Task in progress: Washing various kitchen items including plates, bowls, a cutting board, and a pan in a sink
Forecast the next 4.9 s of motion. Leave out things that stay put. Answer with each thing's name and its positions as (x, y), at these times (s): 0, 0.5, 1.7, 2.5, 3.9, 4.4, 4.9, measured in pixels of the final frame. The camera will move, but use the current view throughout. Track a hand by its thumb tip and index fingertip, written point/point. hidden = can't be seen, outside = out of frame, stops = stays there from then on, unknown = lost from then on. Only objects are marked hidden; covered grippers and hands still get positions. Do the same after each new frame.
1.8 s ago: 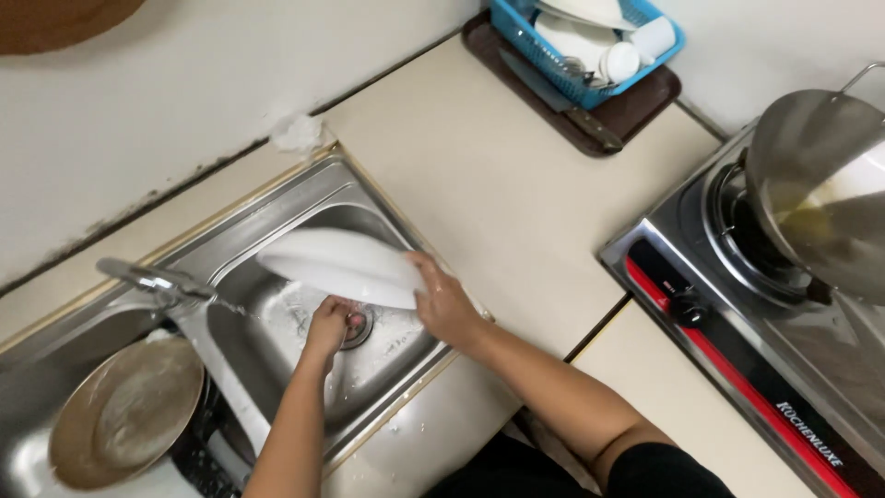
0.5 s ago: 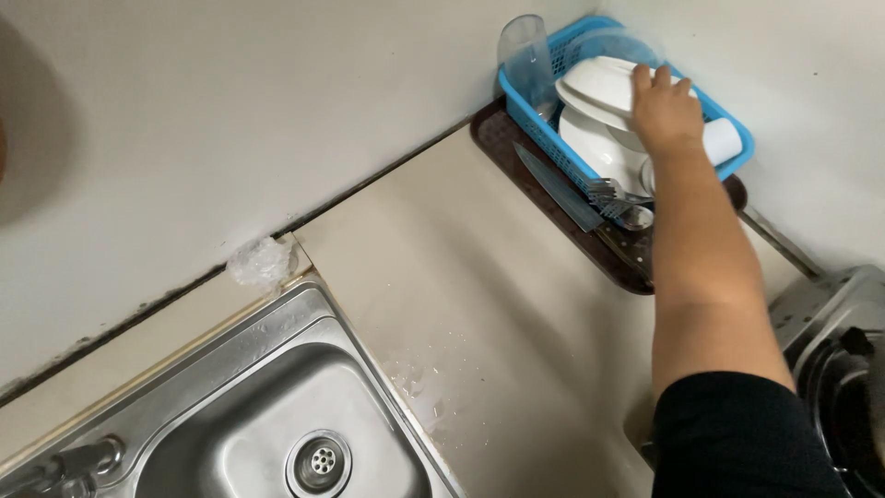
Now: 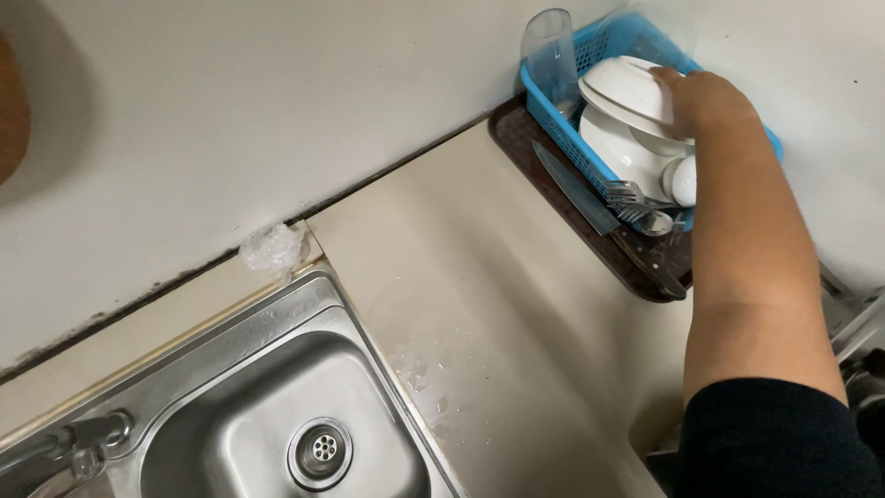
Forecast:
white plate: (636, 89) (612, 94) hidden hidden hidden hidden hidden
right hand: (663, 130)/(654, 67) (650, 115)/(627, 73) outside outside unknown

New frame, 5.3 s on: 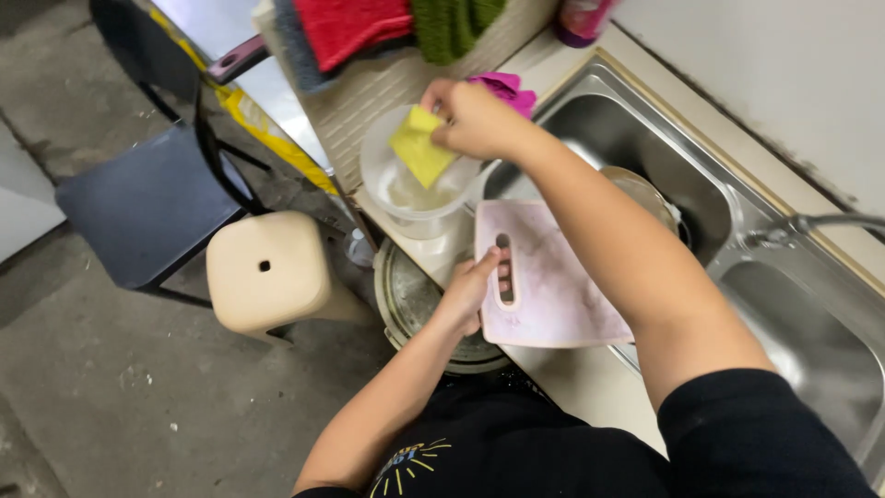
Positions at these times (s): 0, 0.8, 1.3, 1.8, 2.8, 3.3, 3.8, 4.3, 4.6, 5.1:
pink and white cutting board: (550, 279) (721, 323) (748, 351) (785, 360) (736, 346) (722, 337) (748, 302) (707, 291) (694, 317) (702, 342)
yellow sponge: (422, 145) (701, 320) (786, 317) (721, 279) (804, 350) (791, 317) (678, 322) (810, 382) (825, 381) (852, 380)
left hand: (500, 248)/(511, 255) (650, 272)/(659, 277) (712, 303)/(709, 312) (733, 293)/(736, 310) (694, 294)/(697, 307) (692, 286)/(693, 298) (680, 248)/(689, 262) (639, 214)/(646, 236) (617, 196)/(630, 215) (676, 256)/(661, 275)
right hand: (440, 139)/(430, 117) (682, 341)/(701, 337) (797, 326)/(813, 303) (732, 308)/(740, 286) (789, 360)/(823, 344) (777, 328)/(804, 303) (699, 350)/(695, 315) (762, 378)/(786, 362) (795, 372)/(817, 374) (836, 363)/(861, 350)

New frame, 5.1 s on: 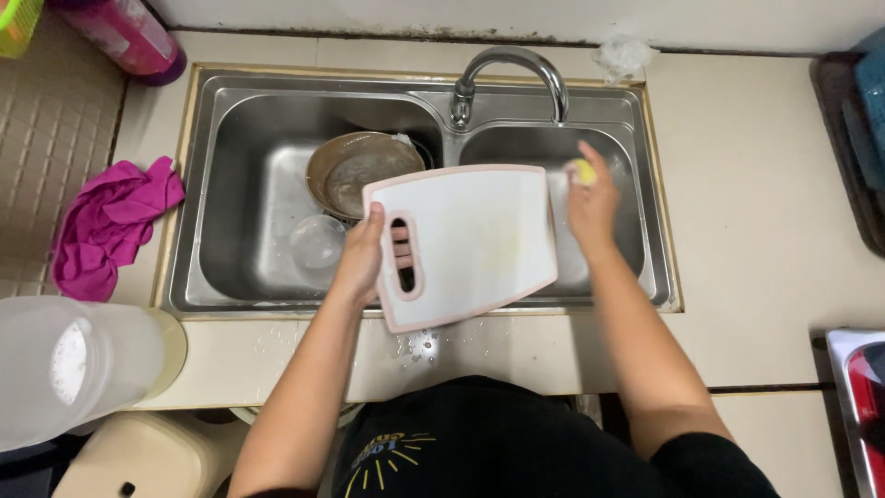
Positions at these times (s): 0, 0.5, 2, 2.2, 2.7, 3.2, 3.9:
pink and white cutting board: (465, 243) (494, 215) (454, 214) (485, 247) (441, 231) (327, 190) (300, 231)
yellow sponge: (584, 173) (459, 217) (545, 170) (468, 164) (551, 173) (442, 271) (464, 273)
left hand: (379, 202)/(400, 216) (391, 181)/(425, 204) (373, 201)/(383, 201) (406, 201)/(418, 207) (336, 205)/(351, 212) (203, 211)/(230, 204) (185, 267)/(201, 258)
right hand: (565, 170)/(569, 148) (465, 215)/(447, 188) (544, 177)/(539, 148) (468, 168)/(462, 148) (547, 172)/(536, 158) (450, 297)/(454, 279) (446, 156)/(470, 105)

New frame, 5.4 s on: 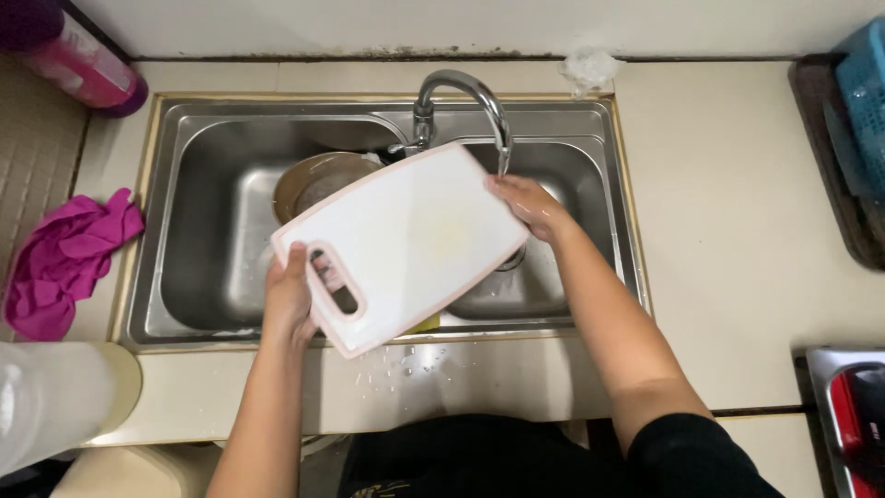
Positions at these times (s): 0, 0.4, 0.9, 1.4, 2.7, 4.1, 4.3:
pink and white cutting board: (404, 246) (494, 213) (462, 204) (511, 213) (528, 189) (574, 182) (623, 224)
left hand: (299, 242)/(307, 242) (410, 174)/(379, 173) (522, 172)/(486, 150) (508, 178)/(464, 153) (452, 173)/(457, 171) (454, 206)/(481, 219) (508, 199)/(520, 211)
right hand: (488, 183)/(484, 182) (586, 189)/(570, 201) (544, 172)/(529, 188) (596, 195)/(577, 207) (620, 193)/(601, 210) (684, 208)/(689, 182) (756, 229)/(776, 223)

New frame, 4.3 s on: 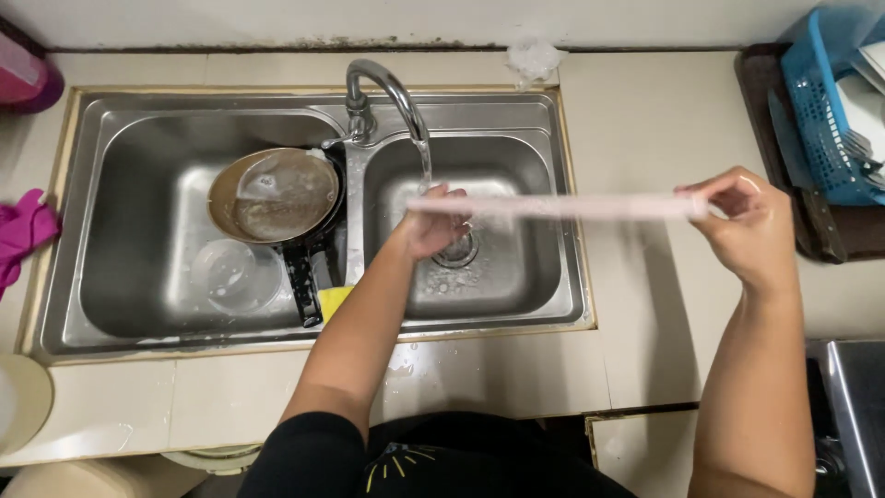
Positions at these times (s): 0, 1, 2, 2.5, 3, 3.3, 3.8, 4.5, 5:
pink and white cutting board: (556, 208) (325, 203) (549, 194) (408, 163) (295, 187) (277, 187) (301, 184) (438, 188) (570, 170)
left hand: (448, 185)/(460, 197) (212, 203)/(218, 185) (428, 191)/(437, 182) (304, 160)/(311, 143) (198, 191)/(201, 175) (175, 210)/(173, 194) (202, 212)/(199, 196) (323, 193)/(340, 190) (346, 171)/(335, 160)
right hand: (679, 209)/(696, 202) (439, 206)/(443, 172) (656, 204)/(667, 164) (510, 172)/(511, 143) (381, 151)/(392, 161) (409, 173)/(420, 150) (417, 208)/(438, 153) (510, 164)/(507, 160) (625, 209)/(652, 235)

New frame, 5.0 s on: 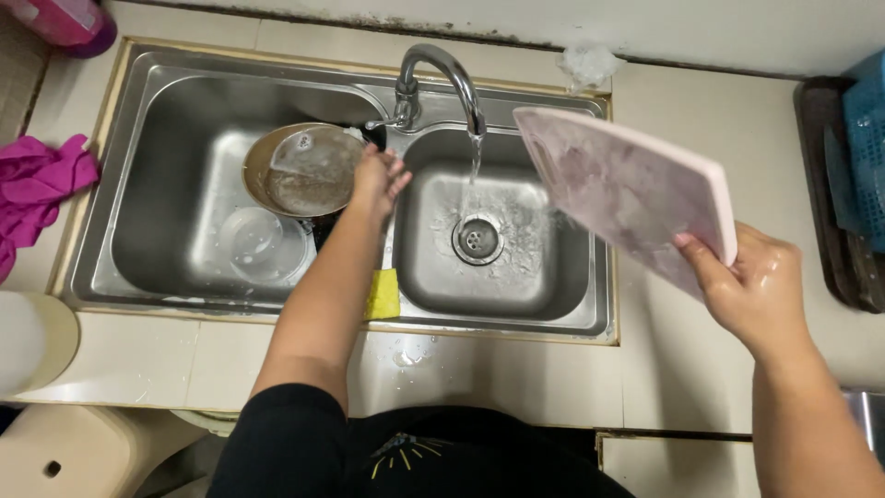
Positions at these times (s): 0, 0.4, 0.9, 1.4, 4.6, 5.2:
pink and white cutting board: (629, 191) (642, 193) (593, 202) (522, 286) outside hidden
chrome faucet handle: (383, 123) (387, 122) (400, 112) stops
left hand: (386, 159)/(375, 145) (381, 141)/(377, 115) (393, 163)/(400, 143) (359, 197)/(367, 184) unknown
right hand: (683, 239)/(708, 270) (694, 246)/(701, 263) (675, 284)/(652, 255) (590, 308)/(584, 309) outside (403, 259)/(405, 225)

